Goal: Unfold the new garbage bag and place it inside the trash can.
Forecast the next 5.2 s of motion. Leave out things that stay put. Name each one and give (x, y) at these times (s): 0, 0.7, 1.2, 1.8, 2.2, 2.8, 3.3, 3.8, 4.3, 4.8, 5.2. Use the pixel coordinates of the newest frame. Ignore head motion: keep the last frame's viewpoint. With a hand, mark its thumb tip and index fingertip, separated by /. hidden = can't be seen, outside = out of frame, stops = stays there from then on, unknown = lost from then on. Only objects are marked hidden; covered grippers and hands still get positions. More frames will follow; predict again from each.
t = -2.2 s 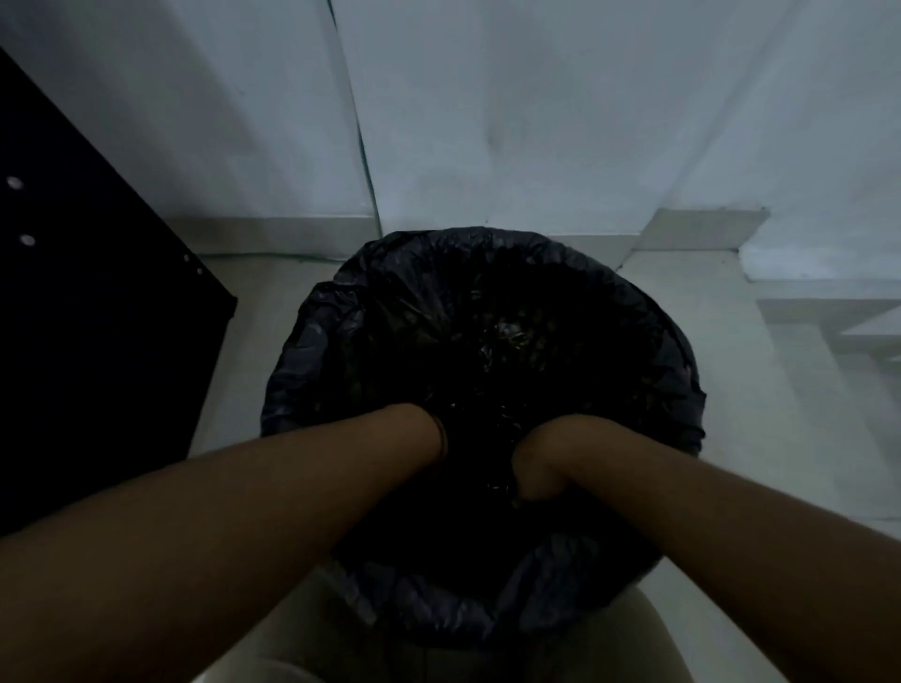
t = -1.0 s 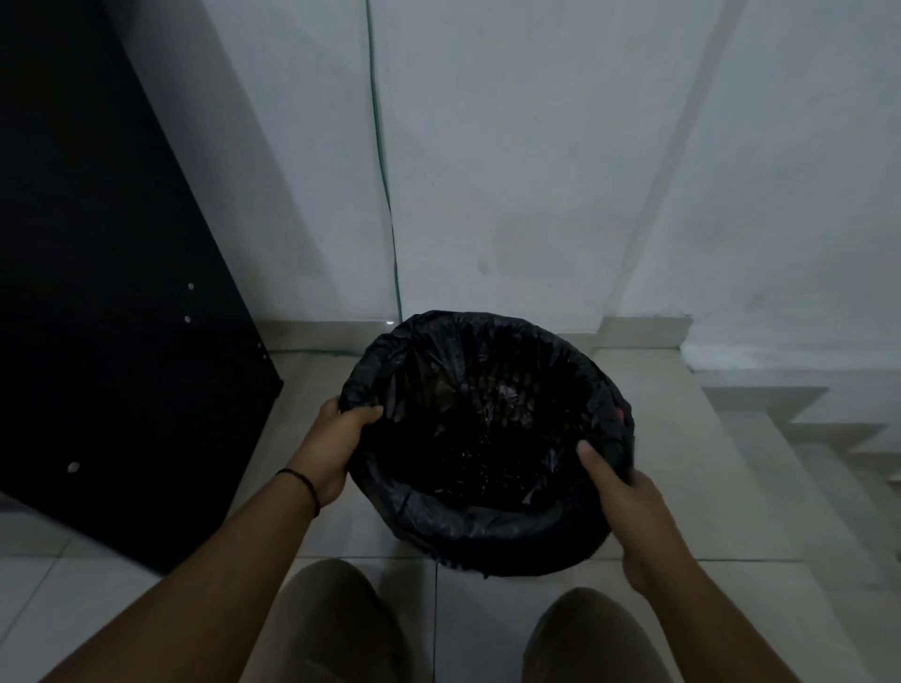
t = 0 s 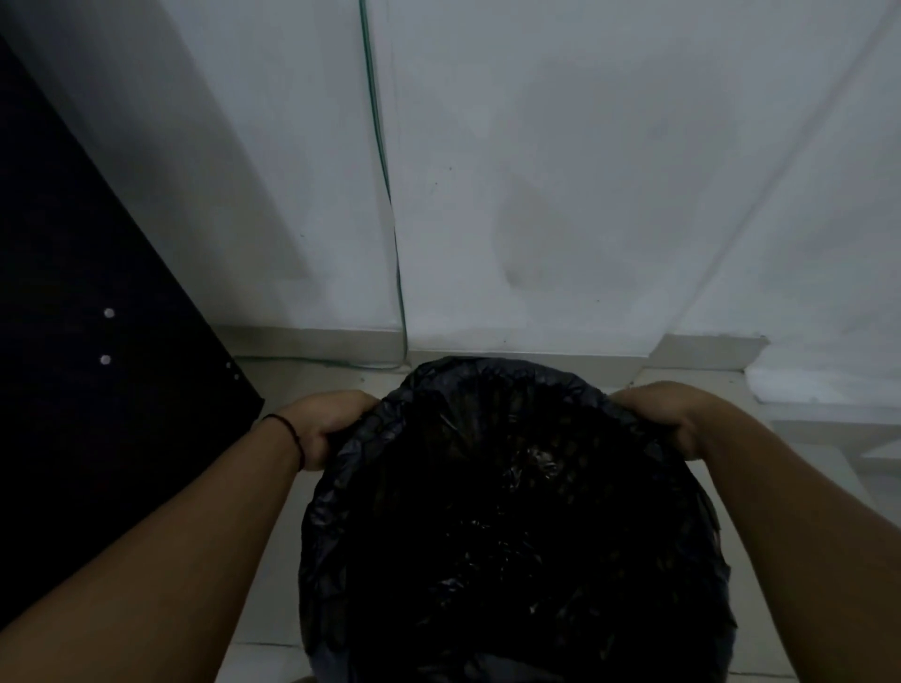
black garbage bag: (515, 532) (517, 531) (524, 540) (521, 536) (522, 547) (533, 598) (533, 597) (521, 554) stops
plastic mesh trash can: (512, 542) (513, 542) (519, 549) (517, 548) (517, 558) (523, 587) (525, 574) (514, 534) (512, 524) (511, 516) (508, 511)
left hand: (382, 419)/(396, 442) (372, 395)/(393, 409) (385, 425)/(397, 436) (391, 402)/(409, 412) (376, 431)/(396, 447) (338, 512)/(369, 522) (370, 531)/(391, 532) (325, 582)/(352, 576) (385, 638)/(402, 623) (413, 673)/(409, 633) outside/(459, 676)
right hand: (601, 411)/(602, 427) (610, 380)/(599, 391) (616, 453)/(611, 456) (624, 408)/(612, 424) (641, 433)/(627, 437) (694, 554)/(673, 539) (692, 617)/(664, 616) (736, 607)/(689, 588) (686, 663)/(662, 667) (650, 662)/(622, 647) outside/(611, 649)

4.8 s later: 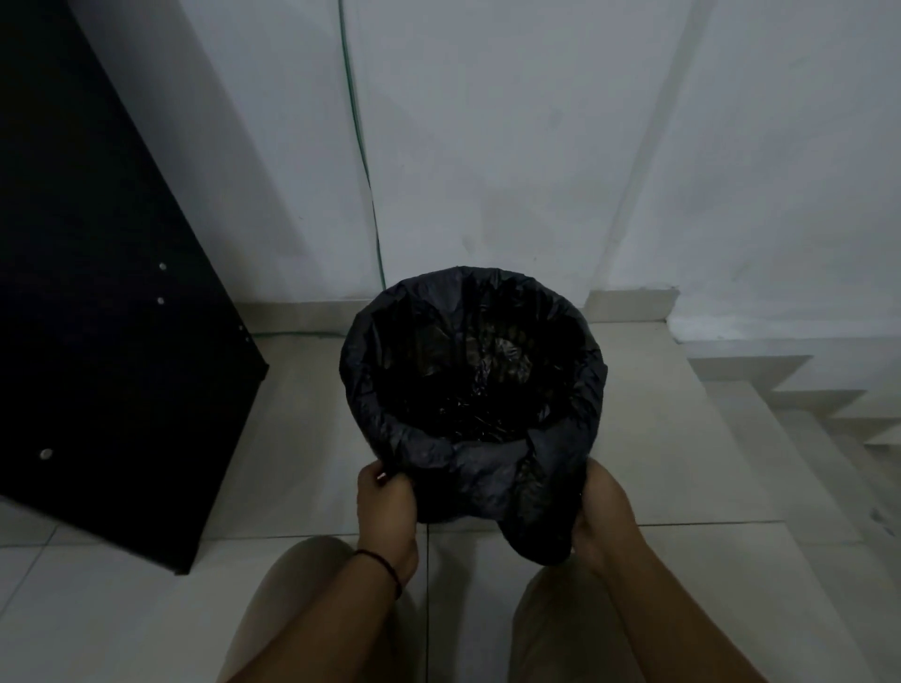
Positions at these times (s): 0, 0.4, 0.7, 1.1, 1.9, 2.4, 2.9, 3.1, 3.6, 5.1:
black garbage bag: (474, 396) (474, 395) (472, 392) (473, 383) (474, 383) (473, 382) (472, 377) (472, 377) (474, 367) (477, 371)
left hand: (404, 477)/(400, 460) (413, 487)/(434, 466) (441, 488)/(441, 468) (481, 488)/(491, 471) (482, 499)/(500, 490) (482, 509)/(499, 493) (489, 508)/(497, 490) (473, 509)/(476, 471) (477, 465)/(476, 473) (523, 490)/(531, 413)
right hand: (561, 456)/(545, 456) (562, 474)/(539, 459) (539, 472)/(520, 462) (521, 480)/(517, 475) (491, 490)/(489, 476) (489, 520)/(485, 505) (484, 505)/(485, 494) (490, 496)/(487, 488) (510, 471)/(508, 455) (574, 448)/(585, 418)

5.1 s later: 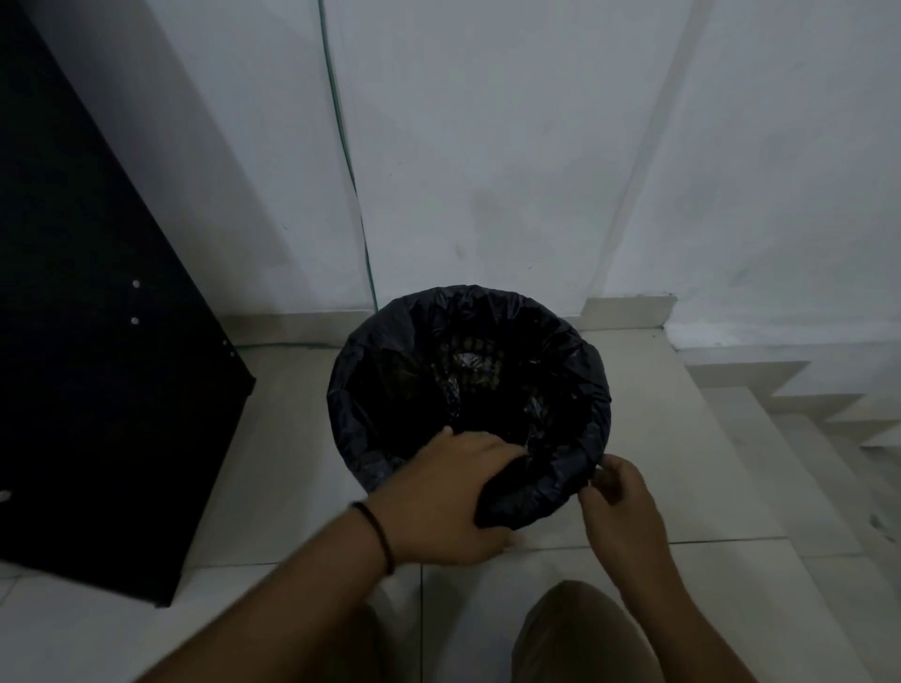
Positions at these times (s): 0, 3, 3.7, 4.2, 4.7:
black garbage bag: (470, 399) (476, 386) (470, 376) (462, 379) (461, 379)
left hand: (521, 533)/(528, 445) (422, 446)/(422, 452) (399, 397)/(376, 410) (333, 346)/(347, 331) (337, 333)/(370, 336)
right hand: (575, 481)/(585, 447) (482, 411)/(466, 397) (462, 416)/(455, 420) (380, 404)/(384, 406) (387, 392)/(408, 417)

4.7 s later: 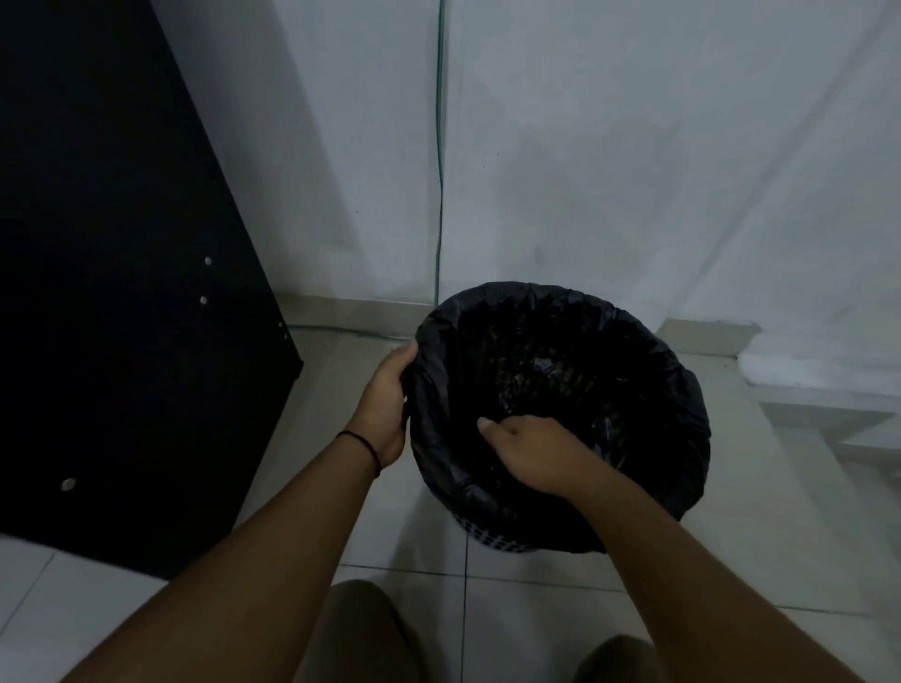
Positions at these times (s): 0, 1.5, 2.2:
black garbage bag: (558, 413) (548, 384) (558, 328)
plastic mesh trash can: (549, 428) (534, 412) (553, 354)
left hand: (419, 341)/(450, 345) (467, 428)/(470, 405) (511, 397)/(519, 353)
right hand: (474, 417)/(485, 442) (624, 449)/(624, 428) (672, 353)/(688, 337)

